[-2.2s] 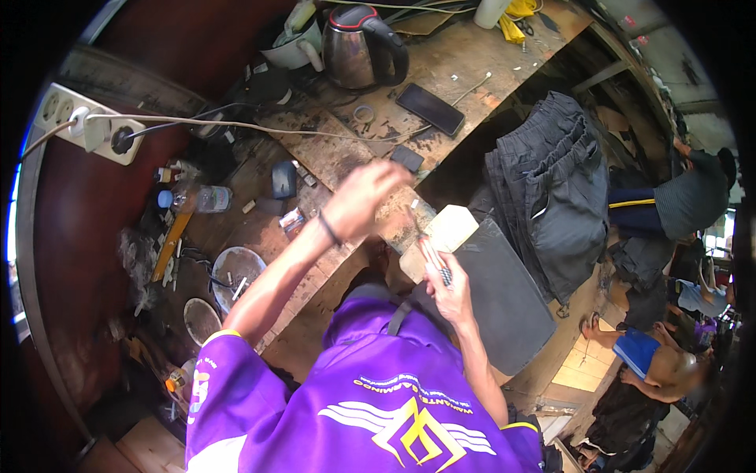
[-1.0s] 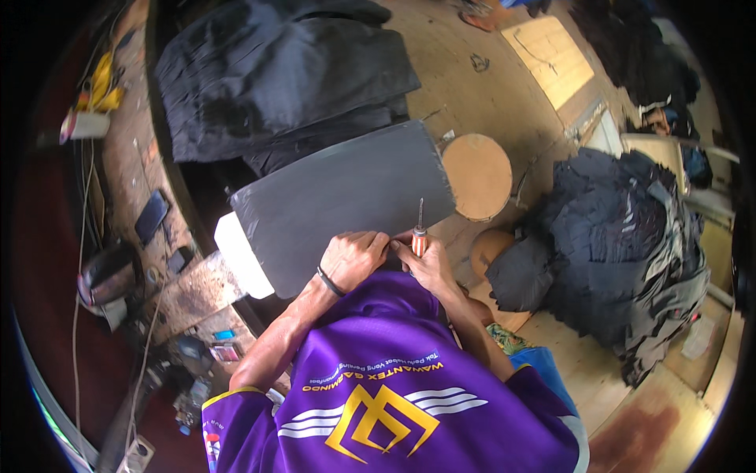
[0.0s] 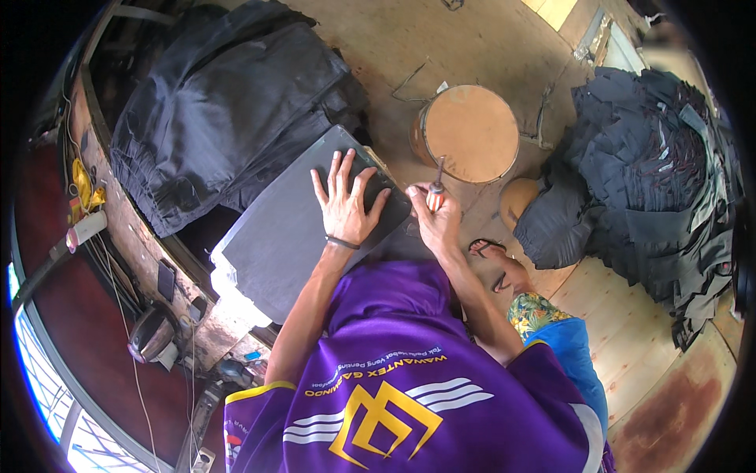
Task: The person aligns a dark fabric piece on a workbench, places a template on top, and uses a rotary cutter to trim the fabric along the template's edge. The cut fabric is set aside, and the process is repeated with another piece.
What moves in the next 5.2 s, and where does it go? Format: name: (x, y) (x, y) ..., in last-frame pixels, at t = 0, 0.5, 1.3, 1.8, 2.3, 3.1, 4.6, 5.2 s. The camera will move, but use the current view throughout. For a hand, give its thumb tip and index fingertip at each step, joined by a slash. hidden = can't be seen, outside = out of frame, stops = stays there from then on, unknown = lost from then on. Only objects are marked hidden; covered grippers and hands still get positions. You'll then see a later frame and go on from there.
screwdriver with red, white and blue handle: (436, 194) (402, 177) (423, 195) (408, 185) (386, 193) (394, 186) stops
left hand: (385, 192)/(370, 168) (381, 191)/(378, 174) (391, 185)/(386, 179) (393, 184)/(389, 178) (398, 181)/(393, 174) stops
right hand: (408, 188)/(408, 190) (387, 180)/(399, 183) (432, 209)/(431, 190) (419, 197)/(410, 181) (388, 201)/(392, 180) (392, 190)/(398, 170) (386, 197)/(399, 182) (392, 197)/(395, 180)

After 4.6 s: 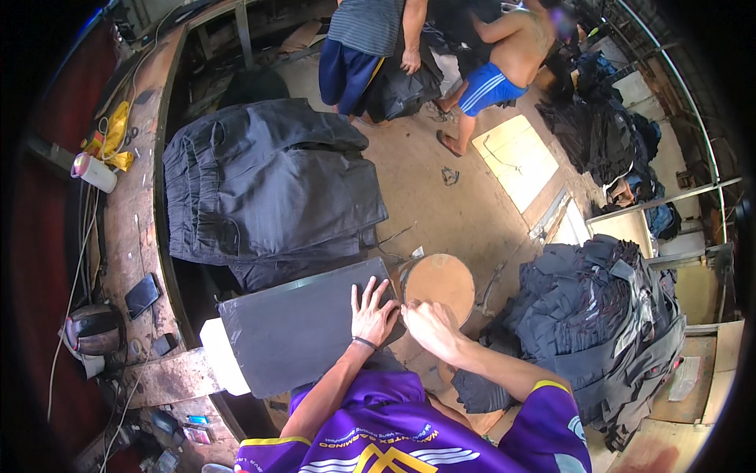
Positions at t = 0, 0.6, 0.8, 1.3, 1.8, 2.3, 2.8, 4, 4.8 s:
screwdriver with red, white and blue handle: (408, 309) (410, 307) (410, 308) (408, 308) (412, 311) (418, 313) (413, 330) stops
left hand: (398, 313)/(395, 306) (397, 312)/(396, 305) (397, 312)/(394, 305) (398, 310)/(394, 305) (398, 312)/(397, 285) (390, 308)/(394, 292) (395, 319)/(404, 305) (389, 322)/(399, 304) unknown
right hand: (404, 316)/(412, 310) (407, 318)/(410, 308) (405, 312)/(410, 304) (409, 319)/(409, 310) (413, 320)/(413, 312) (420, 323)/(418, 315) (415, 335)/(415, 326) stops

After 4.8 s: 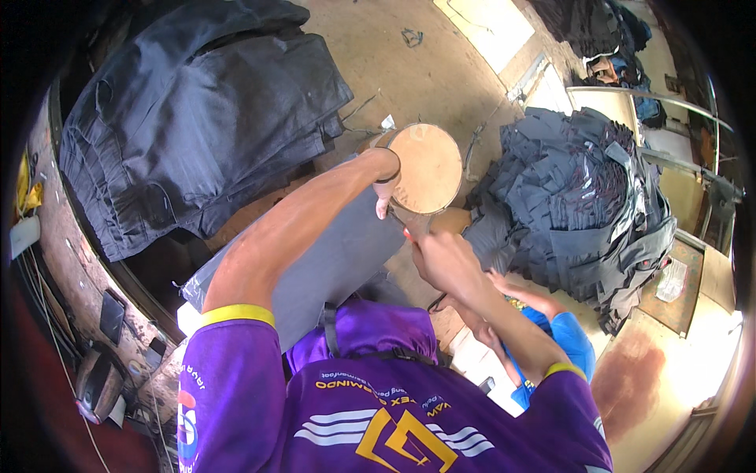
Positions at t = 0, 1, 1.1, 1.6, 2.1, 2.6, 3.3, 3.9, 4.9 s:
screwdriver with red, white and blue handle: (409, 235) (403, 250) (408, 248) (412, 241) (412, 238) (404, 235) (402, 240) (407, 240) (430, 183)
right hand: (415, 244)/(413, 228) (410, 251)/(404, 238) (414, 253)/(409, 232) (413, 251)/(409, 227) (417, 247)/(413, 225) (406, 243)/(408, 219) (404, 242)/(398, 232) (407, 239)/(399, 230) (419, 206)/(421, 197)

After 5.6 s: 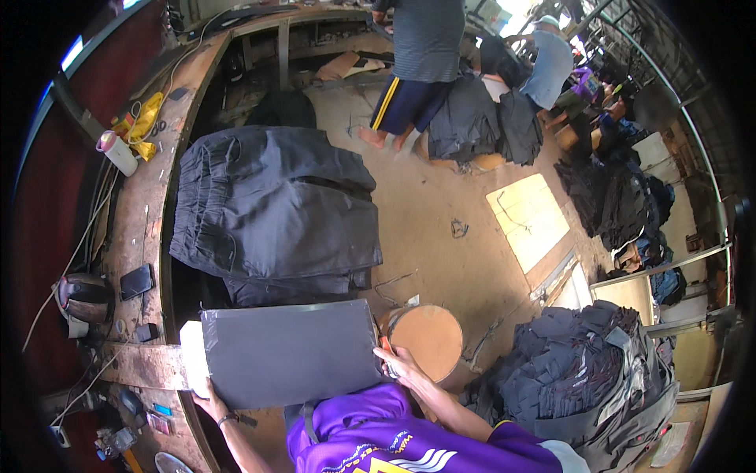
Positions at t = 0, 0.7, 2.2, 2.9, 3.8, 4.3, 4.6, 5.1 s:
screwdriver with red, white and blue handle: (385, 344) (344, 318) (244, 331) (242, 329) (245, 332) (239, 363) (248, 379) (240, 340)
left hand: (205, 379)/(192, 385) (232, 383)/(242, 383) (238, 384)/(252, 388) (140, 347)/(135, 343) (131, 339)/(130, 344) (206, 395)/(201, 392) (238, 397)/(226, 388) (236, 370)/(222, 347)
right hand: (375, 350)/(379, 353) (329, 319)/(337, 314) (238, 353)/(251, 330) (238, 351)/(252, 332) (236, 348)/(251, 333) (229, 370)/(239, 373) (241, 390)/(246, 391) (229, 349)/(234, 349)

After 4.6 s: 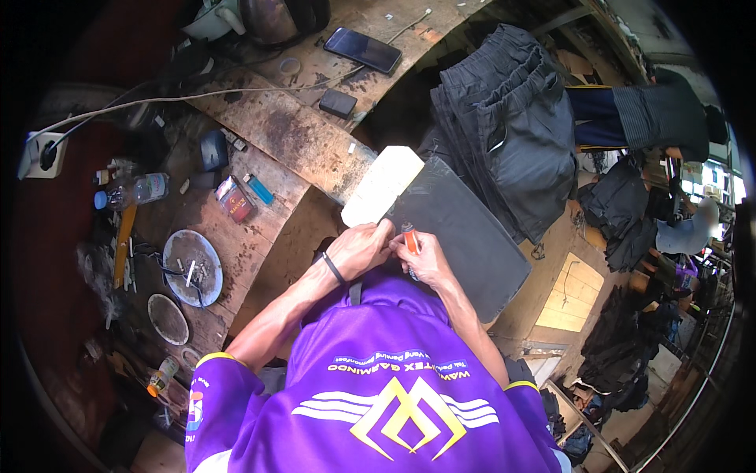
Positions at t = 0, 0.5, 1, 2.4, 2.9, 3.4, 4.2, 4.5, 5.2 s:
screwdriver with red, white and blue handle: (410, 240) (433, 203) (475, 184) (435, 203) (423, 207) (418, 207) (427, 220) (425, 218) (412, 209)
left hand: (390, 249)/(384, 232) (396, 219)/(408, 192) (367, 237)/(361, 246) (393, 208)/(399, 189) (389, 204)/(398, 190) (392, 215)/(397, 203) (399, 214)/(398, 207) stops
right hand: (392, 243)/(393, 247) (413, 199)/(412, 201) (458, 175)/(456, 176) (412, 198)/(412, 199) (404, 206)/(407, 208) (400, 205)/(407, 208) (438, 232)/(435, 214) (435, 226)/(432, 212) (421, 211)/(428, 200)

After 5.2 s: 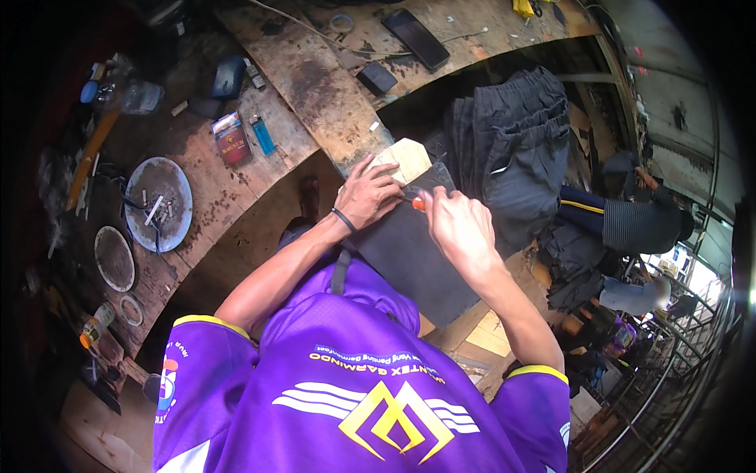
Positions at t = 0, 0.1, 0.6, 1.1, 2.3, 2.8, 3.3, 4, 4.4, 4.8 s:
screwdriver with red, white and blue handle: (419, 205) (416, 205) (419, 209) (416, 207) (418, 202) (413, 206) (419, 212) (418, 220) (414, 218) (411, 219)
left hand: (396, 203)/(399, 196) (395, 204)/(400, 195) (396, 202)/(398, 195) (397, 202)/(399, 195) (397, 201)/(402, 194) (397, 205)/(409, 190) stops
right hand: (429, 209)/(436, 201) (422, 208)/(430, 201) (423, 210)/(436, 204) (422, 209)/(436, 212) (425, 202)/(438, 202) (419, 216)/(429, 214) (429, 216)/(432, 217) (418, 220)/(413, 210) (417, 213)/(413, 215) (411, 213)/(410, 211)

